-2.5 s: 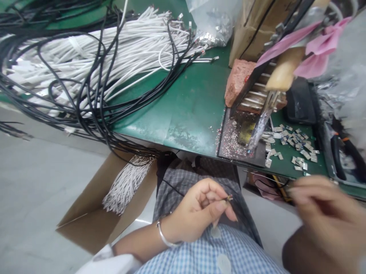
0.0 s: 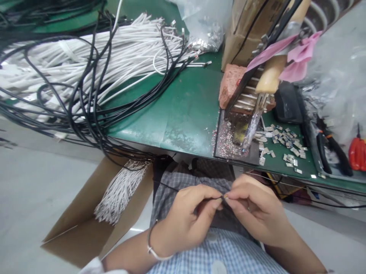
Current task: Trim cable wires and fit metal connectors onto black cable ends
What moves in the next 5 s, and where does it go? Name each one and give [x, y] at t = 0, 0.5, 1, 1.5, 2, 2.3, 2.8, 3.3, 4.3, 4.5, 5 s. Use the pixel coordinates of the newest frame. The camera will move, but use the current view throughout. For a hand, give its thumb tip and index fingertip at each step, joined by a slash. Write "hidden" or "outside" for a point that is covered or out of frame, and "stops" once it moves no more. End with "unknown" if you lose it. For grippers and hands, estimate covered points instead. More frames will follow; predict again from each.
black cable: [170, 188] [173, 185] [168, 183] [171, 183] [171, 184] [171, 184] [168, 188] [177, 184] [206, 225] [215, 221] [203, 220]
left hand: [216, 203]/[222, 202] [218, 205]/[225, 203] [205, 200]/[224, 198] [215, 198]/[222, 196] [217, 195]/[222, 193] [216, 201]/[223, 197] [215, 218]/[222, 229] [219, 211]/[220, 224] [255, 234]/[261, 236] [260, 238]/[270, 243] [253, 255]/[251, 247]
right hand: [232, 202]/[228, 204] [230, 202]/[229, 204] [233, 198]/[226, 203] [230, 195]/[229, 198] [229, 194]/[224, 198] [226, 195]/[229, 200] [227, 219]/[230, 229] [237, 210]/[233, 216] [265, 230]/[269, 234] [276, 235]/[280, 247] [281, 256]/[269, 254]

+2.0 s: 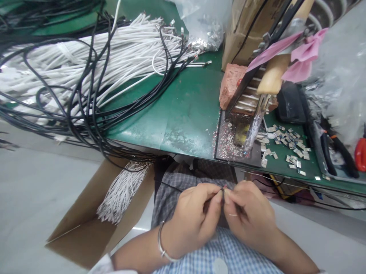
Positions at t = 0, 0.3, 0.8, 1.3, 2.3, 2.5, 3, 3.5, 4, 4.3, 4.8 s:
black cable: [171, 187] [170, 187] [168, 191] [177, 187] [206, 230] [215, 226] [203, 226] [176, 189] [178, 178] [180, 176] [182, 175]
left hand: [217, 198]/[222, 196] [217, 204]/[224, 200] [215, 222]/[223, 233] [220, 215]/[220, 228] [257, 238]/[263, 240] [262, 242]/[273, 247] [255, 262]/[253, 253] [218, 213]/[227, 216] [219, 196]/[229, 196] [221, 189]/[225, 193] [223, 194]/[230, 195]
right hand: [230, 197]/[224, 201] [227, 198]/[230, 203] [227, 223]/[231, 233] [238, 215]/[234, 220] [267, 235]/[271, 239] [278, 239]/[283, 252] [284, 264]/[272, 261] [240, 211]/[235, 217] [242, 191]/[236, 198] [237, 186]/[232, 189] [236, 185]/[239, 195]

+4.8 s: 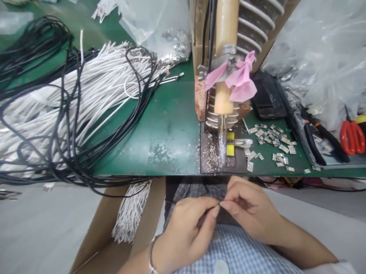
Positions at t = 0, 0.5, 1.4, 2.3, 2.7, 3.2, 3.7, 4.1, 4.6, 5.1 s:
small metal connector: hidden hidden hidden [281, 154] [288, 161] [218, 210] [222, 203] [223, 209] [222, 210] [222, 213]
thin solder wire: hidden hidden hidden hidden hidden [230, 231] [231, 222] [231, 215] [234, 223] [234, 207]
left hand: [214, 212]/[220, 212] [219, 222]/[223, 227] [208, 207]/[210, 211] unknown
right hand: [224, 201]/[228, 211] [234, 212]/[230, 219] [254, 211]/[243, 220] [285, 156]/[284, 159] [289, 165]/[292, 166] [230, 214]/[224, 223] [224, 205]/[223, 202] [228, 204]/[228, 212] [229, 206]/[227, 215] [236, 203]/[231, 202]

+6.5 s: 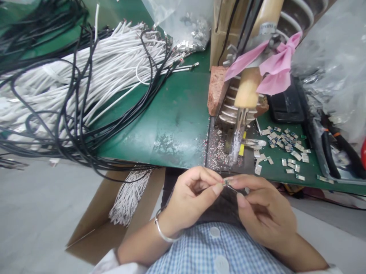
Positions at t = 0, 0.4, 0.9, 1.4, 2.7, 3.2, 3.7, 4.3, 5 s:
small metal connector: [226, 183] [226, 179] [229, 172] [229, 170] [229, 171] [230, 170] [230, 173] stops
thin solder wire: [234, 190] [234, 185] [236, 178] [236, 177] [234, 179] [235, 177] [234, 180] stops
left hand: [225, 186]/[217, 190] [225, 181]/[218, 186] [225, 175]/[220, 180] [225, 173]/[220, 177] [224, 172]/[221, 178] [226, 175]/[221, 179] [226, 175]/[220, 182] stops
right hand: [241, 196]/[244, 209] [241, 193]/[244, 204] [241, 187]/[244, 197] [240, 186]/[245, 196] [239, 187]/[243, 196] [240, 185]/[242, 193] [238, 188]/[243, 197] stops

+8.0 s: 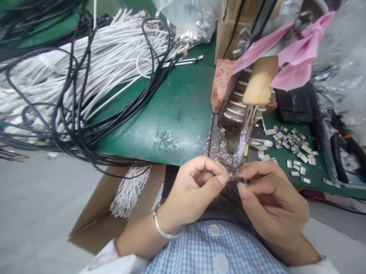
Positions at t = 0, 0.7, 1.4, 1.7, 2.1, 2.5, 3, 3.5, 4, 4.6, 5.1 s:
small metal connector: [234, 174] [232, 176] [233, 177] [232, 176] [231, 177] [231, 182] [231, 183] [232, 176] stops
thin solder wire: [237, 180] [236, 182] [237, 181] [237, 180] [239, 182] [240, 188] [238, 187] [236, 180] stops
left hand: [230, 176]/[223, 182] [227, 176]/[221, 182] [230, 180]/[223, 185] [229, 178]/[223, 184] [227, 179]/[221, 184] [226, 187]/[225, 192] [228, 187]/[225, 194] [228, 178]/[225, 183] [229, 176]/[225, 180] stops
right hand: [242, 186]/[245, 199] [240, 189]/[243, 199] [241, 185]/[244, 198] [239, 184]/[243, 197] [243, 191]/[248, 202] [244, 195]/[248, 206] [242, 191]/[245, 202] [241, 186]/[242, 196] stops

